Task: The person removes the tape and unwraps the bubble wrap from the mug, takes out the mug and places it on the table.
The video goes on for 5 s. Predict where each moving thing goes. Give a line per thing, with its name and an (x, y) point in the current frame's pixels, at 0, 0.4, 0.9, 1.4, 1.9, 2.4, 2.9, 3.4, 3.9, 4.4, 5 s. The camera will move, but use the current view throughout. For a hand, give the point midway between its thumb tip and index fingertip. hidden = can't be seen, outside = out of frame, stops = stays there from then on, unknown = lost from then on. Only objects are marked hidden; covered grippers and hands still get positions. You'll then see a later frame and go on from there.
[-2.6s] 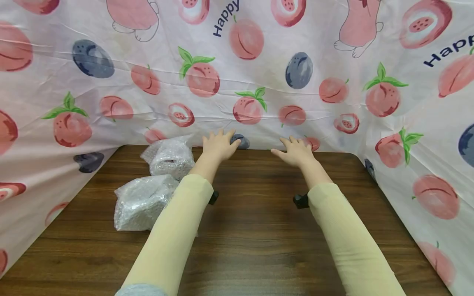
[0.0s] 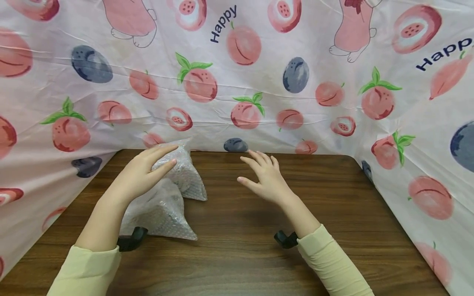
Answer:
left hand: (170, 155) (159, 163) (147, 169) (139, 175) (133, 179) (125, 187) (121, 192) (120, 196) (122, 198) (123, 198) (128, 198)
right hand: (231, 168) (221, 176) (206, 186) (194, 196) (185, 201) (179, 204) (178, 205) (171, 207) stops

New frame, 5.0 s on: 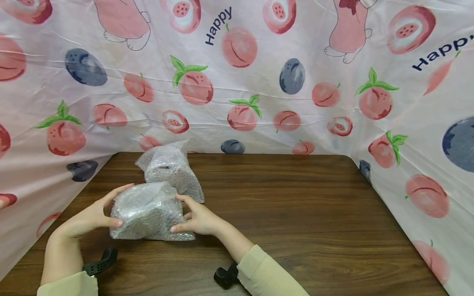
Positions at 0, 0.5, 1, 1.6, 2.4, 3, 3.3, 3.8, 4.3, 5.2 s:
bubble-wrapped mug: (148, 212) (149, 213) (148, 213) (149, 209) (155, 201) (171, 194) (178, 191) (192, 185) (209, 177) (233, 172)
left hand: (123, 202) (126, 202) (124, 202) (123, 198) (127, 192) (140, 183) (150, 182) (165, 177) (183, 169) (208, 164)
right hand: (165, 210) (167, 211) (165, 211) (168, 208) (175, 200) (187, 194) (195, 190) (208, 186) (225, 178) (246, 172)

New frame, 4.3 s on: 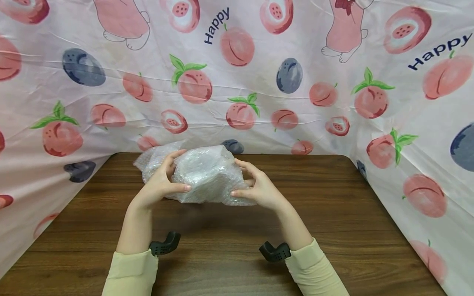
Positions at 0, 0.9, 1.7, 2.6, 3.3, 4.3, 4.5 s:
bubble-wrapped mug: (208, 176) (233, 171) (250, 174) (256, 180) (257, 184) stops
left hand: (182, 168) (207, 163) (224, 166) (233, 173) stops
right hand: (224, 177) (245, 171) (259, 173) (265, 179) stops

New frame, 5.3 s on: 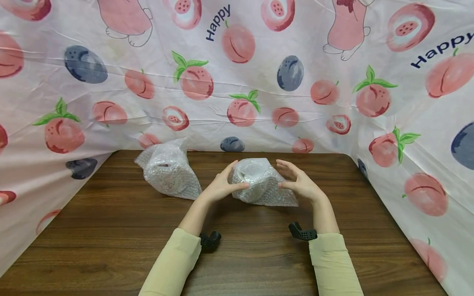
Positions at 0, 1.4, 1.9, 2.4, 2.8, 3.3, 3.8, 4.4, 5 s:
right hand: (268, 172) (254, 181) (252, 182) (248, 182) (249, 181) (248, 181) (248, 181) (253, 175) (255, 173)

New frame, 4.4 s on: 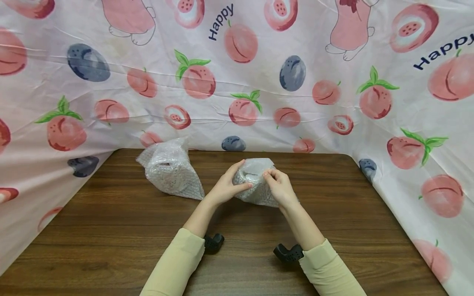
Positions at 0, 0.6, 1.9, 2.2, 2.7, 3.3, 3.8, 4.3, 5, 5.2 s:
right hand: (254, 174) (256, 171) (264, 169) (264, 170) (264, 170) (266, 171) (270, 169) (272, 168) (277, 184) (277, 188)

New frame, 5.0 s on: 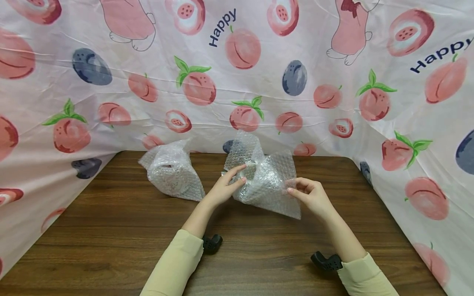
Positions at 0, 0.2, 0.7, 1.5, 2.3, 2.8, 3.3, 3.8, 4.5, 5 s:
right hand: (277, 187) (277, 190) (278, 209) (279, 228) (285, 216) (285, 198) (285, 187) (281, 184) (276, 184) (278, 181)

